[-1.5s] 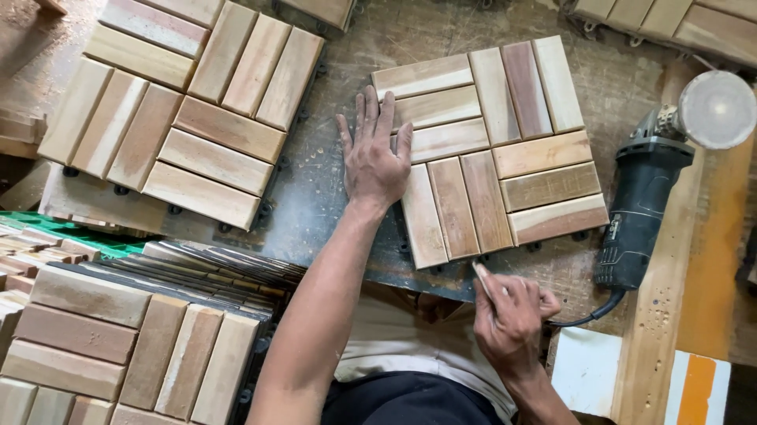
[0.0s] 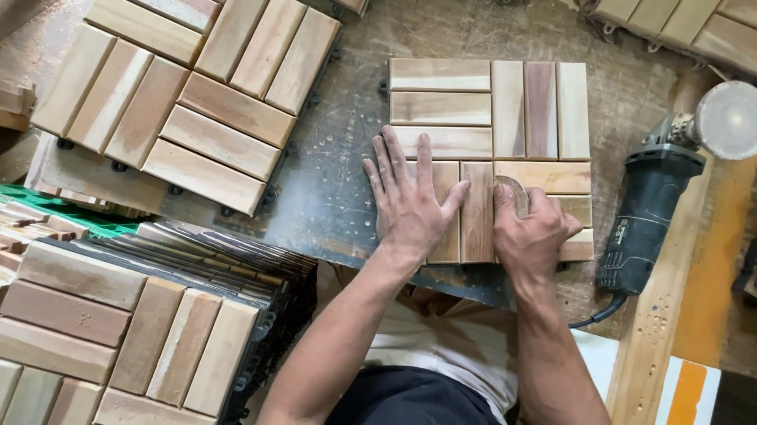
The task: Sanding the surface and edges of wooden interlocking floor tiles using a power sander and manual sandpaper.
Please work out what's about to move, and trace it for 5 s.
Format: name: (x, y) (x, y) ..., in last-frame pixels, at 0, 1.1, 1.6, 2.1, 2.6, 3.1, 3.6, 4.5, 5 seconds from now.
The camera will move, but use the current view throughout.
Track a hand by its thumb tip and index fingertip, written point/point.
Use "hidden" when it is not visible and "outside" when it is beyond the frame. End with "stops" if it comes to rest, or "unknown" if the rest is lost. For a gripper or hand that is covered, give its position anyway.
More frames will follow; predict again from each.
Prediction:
wooden slat interlocking floor tile: (492, 161) (491, 162) (502, 164) (503, 161) (505, 168) (500, 169) (500, 167) (505, 145) (504, 147)
folded half-round sandpaper: (511, 192) (503, 274) (567, 178) (567, 169) (570, 196) (537, 248) (547, 226) (505, 197) (506, 219)
left hand: (470, 184)/(424, 136) (470, 186)/(421, 138) (455, 192)/(470, 182) (461, 203)/(426, 159) (463, 187)/(441, 136) (455, 125)/(435, 77) (454, 151)/(410, 116) (461, 117)/(434, 74) (462, 118)/(432, 72)
right hand: (499, 192)/(515, 201) (499, 283)/(503, 301) (582, 178)/(594, 162) (602, 171)/(601, 156) (566, 207)/(579, 186) (533, 267)/(540, 240) (524, 235)/(549, 199) (493, 186)/(493, 183) (491, 210)/(493, 209)

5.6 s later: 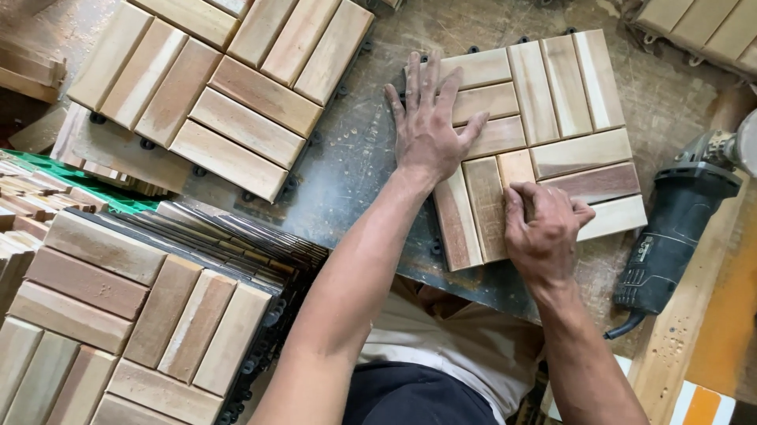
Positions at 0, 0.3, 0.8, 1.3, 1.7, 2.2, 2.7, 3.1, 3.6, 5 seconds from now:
folded half-round sandpaper: (520, 203) (530, 245) (524, 192) (525, 204) (534, 253) (536, 260) (513, 167) (521, 191) (537, 292) (495, 165)
right hand: (506, 193)/(508, 192) (513, 234)/(518, 229) (508, 179)/(509, 181) (507, 193)/(511, 193) (514, 241)/(518, 236) (516, 252)/(524, 241) (501, 159)/(501, 155) (506, 185)/(504, 178) (529, 282)/(542, 258) (496, 177)/(495, 163)

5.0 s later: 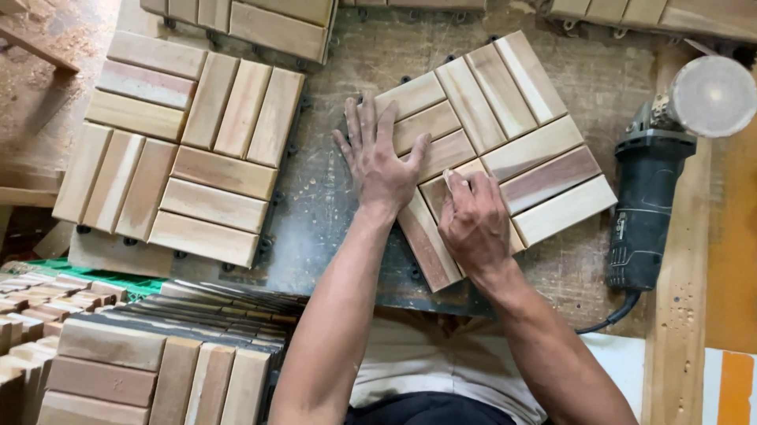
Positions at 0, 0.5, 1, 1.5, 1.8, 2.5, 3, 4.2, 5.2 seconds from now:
wooden slat interlocking floor tile: (479, 157) (482, 157) (480, 157) (477, 158) (477, 157) (477, 158) (478, 159) (480, 158) (462, 167)
folded half-round sandpaper: (451, 182) (488, 256) (466, 265) (433, 200) (465, 262) (434, 210) (451, 264) (431, 224) (553, 202)
left hand: (432, 138)/(396, 106) (433, 138)/(400, 106) (427, 137)/(397, 103) (420, 135)/(395, 103) (421, 137)/(395, 105) (406, 130)/(397, 102) (406, 132)/(396, 104) (401, 131)/(400, 105) (458, 289)/(409, 202)
right hand: (454, 194)/(450, 180) (494, 266)/(485, 252) (459, 272)/(467, 265) (429, 203)/(424, 201) (455, 269)/(463, 260) (425, 215)/(425, 220) (447, 274)/(445, 261) (440, 237)/(429, 221) (544, 211)/(553, 216)

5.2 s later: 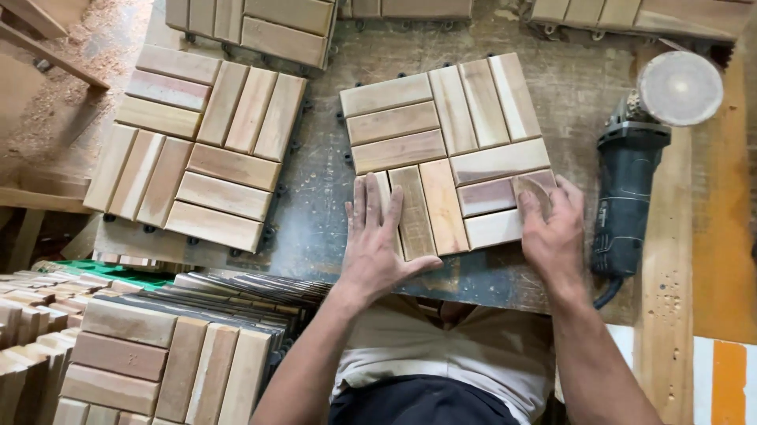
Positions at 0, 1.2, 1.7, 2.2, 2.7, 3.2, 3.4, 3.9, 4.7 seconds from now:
folded half-round sandpaper: (533, 189) (512, 217) (496, 219) (483, 213) (431, 181) (423, 238) (422, 231) (420, 190) (422, 197)
left hand: (444, 270)/(400, 190) (412, 178)/(377, 142) (445, 215)/(393, 156) (432, 245)/(407, 191) (392, 191)/(374, 161) (389, 183)/(376, 157) stops
right hand: (525, 197)/(536, 203) (511, 216)/(502, 210) (489, 227)/(491, 218) (486, 200)/(490, 190) (421, 168)/(429, 167) (417, 221)/(426, 213) (415, 212)/(426, 205) (417, 167)/(417, 164) (414, 177)/(419, 174)

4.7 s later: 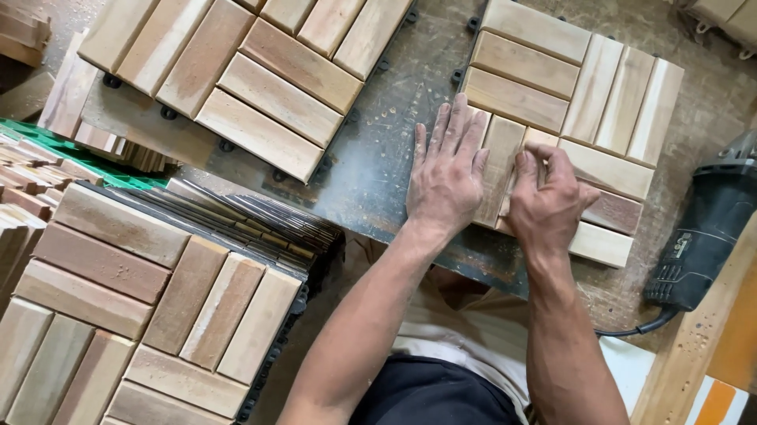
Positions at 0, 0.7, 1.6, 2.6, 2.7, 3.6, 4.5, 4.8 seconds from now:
wooden slat interlocking floor tile: (559, 136) (589, 147) (594, 160) (568, 158) (567, 160) (578, 147) (578, 133) (577, 136)
folded half-round sandpaper: (520, 177) (529, 187) (503, 263) (586, 296) (568, 306) (663, 173) (607, 157) (561, 147)
left hand: (489, 151)/(483, 115) (501, 169)/(487, 127) (502, 165)/(494, 130) (481, 161)/(455, 128) (506, 131)/(461, 103) (521, 170)/(469, 132) (520, 104)/(512, 60) (517, 103)/(515, 64)
right hand: (521, 152)/(526, 150) (533, 160)/(538, 151) (509, 245)/(515, 238) (597, 272)/(595, 255) (576, 283)/(573, 265) (679, 142)/(682, 134) (603, 145)/(607, 139) (554, 125)/(561, 125)

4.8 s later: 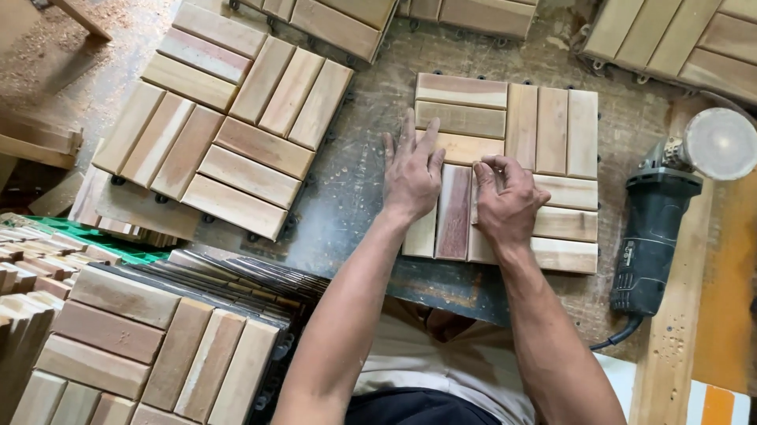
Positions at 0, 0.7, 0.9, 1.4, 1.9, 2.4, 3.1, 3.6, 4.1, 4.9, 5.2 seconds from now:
folded half-round sandpaper: (487, 181) (476, 268) (484, 196) (475, 203) (433, 268) (439, 178) (431, 218) (434, 190) (503, 302) (650, 231) (629, 118)
left hand: (445, 150)/(438, 119) (444, 150)/(437, 122) (446, 150)/(439, 122) (444, 149)/(439, 122) (427, 147)/(432, 121) (429, 149)/(433, 122) (427, 146)/(438, 122) (424, 149)/(435, 122) (466, 175)/(439, 125) (497, 204)/(459, 151) (493, 200)/(457, 151)
right hand: (476, 163)/(484, 162) (476, 252)/(487, 245) (471, 193)/(487, 184) (470, 191)/(470, 196) (450, 252)/(450, 238) (442, 161)/(441, 161) (433, 232)/(433, 219) (435, 205)/(434, 178) (504, 310)/(513, 293) (657, 231)/(668, 209) (636, 134)/(653, 128)

